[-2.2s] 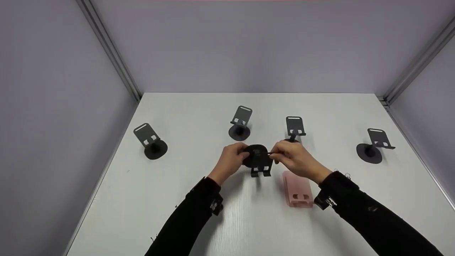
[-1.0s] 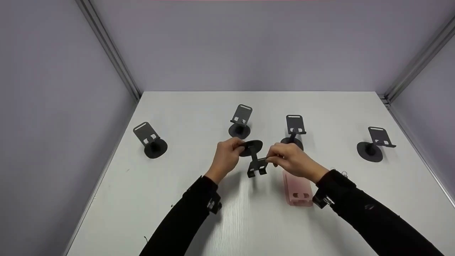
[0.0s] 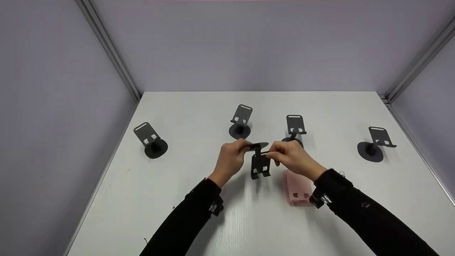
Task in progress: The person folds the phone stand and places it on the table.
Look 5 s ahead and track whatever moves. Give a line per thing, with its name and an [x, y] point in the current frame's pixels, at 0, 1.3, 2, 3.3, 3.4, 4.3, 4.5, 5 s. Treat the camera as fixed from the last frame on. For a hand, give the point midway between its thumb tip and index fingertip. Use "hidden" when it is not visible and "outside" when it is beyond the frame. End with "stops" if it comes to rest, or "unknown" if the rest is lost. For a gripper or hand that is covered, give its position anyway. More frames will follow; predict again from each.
left hand: [250, 147] [251, 144] [247, 138] [250, 141] [250, 141] [252, 143] stops

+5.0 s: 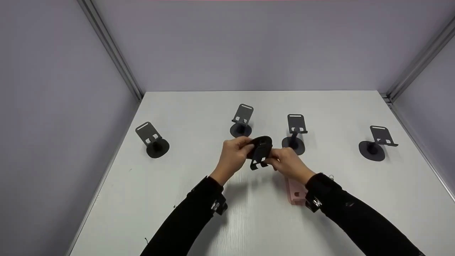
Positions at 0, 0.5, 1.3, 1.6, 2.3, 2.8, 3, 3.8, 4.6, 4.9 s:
black folding phone stand: [261, 151] [259, 153] [254, 163] [252, 169] [246, 176] stops
left hand: [254, 145] [253, 146] [247, 154] [245, 159] [238, 167] [232, 167] [231, 171] [180, 138] [159, 147] [158, 146]
right hand: [264, 162] [264, 166] [265, 173] [268, 169] [275, 162] [278, 157] [278, 156] [287, 145] [315, 156] [318, 164]

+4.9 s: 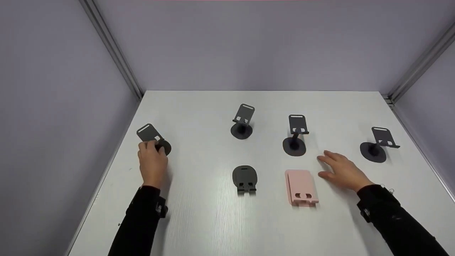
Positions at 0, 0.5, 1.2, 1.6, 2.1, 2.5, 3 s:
black folding phone stand: [154, 139] [155, 144] [164, 148] [180, 143] [206, 138] [222, 140] [240, 142]
left hand: [158, 146] [147, 141] [155, 143] [172, 138] [199, 135] [217, 137] [236, 142]
right hand: [319, 165] [318, 167] [318, 167] [318, 167] [318, 167] [318, 167] [305, 152]

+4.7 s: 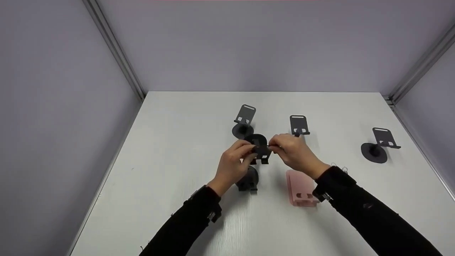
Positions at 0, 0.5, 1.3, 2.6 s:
black folding phone stand: [259, 149] [255, 150] [248, 151] [248, 149]
left hand: [255, 150] [240, 137] [241, 141] [242, 137]
right hand: [268, 148] [267, 151] [261, 163] [261, 159]

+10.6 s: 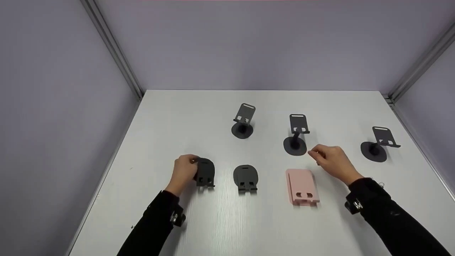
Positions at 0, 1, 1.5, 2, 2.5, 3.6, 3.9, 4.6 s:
black folding phone stand: [379, 144] [379, 144] [379, 144] [379, 144] [376, 143] [372, 154] [370, 155] [364, 161]
left hand: [197, 161] [191, 163] [186, 159] stops
right hand: [309, 155] [325, 152] [339, 146] [364, 141] [376, 143] [376, 144] [376, 145] [364, 144]

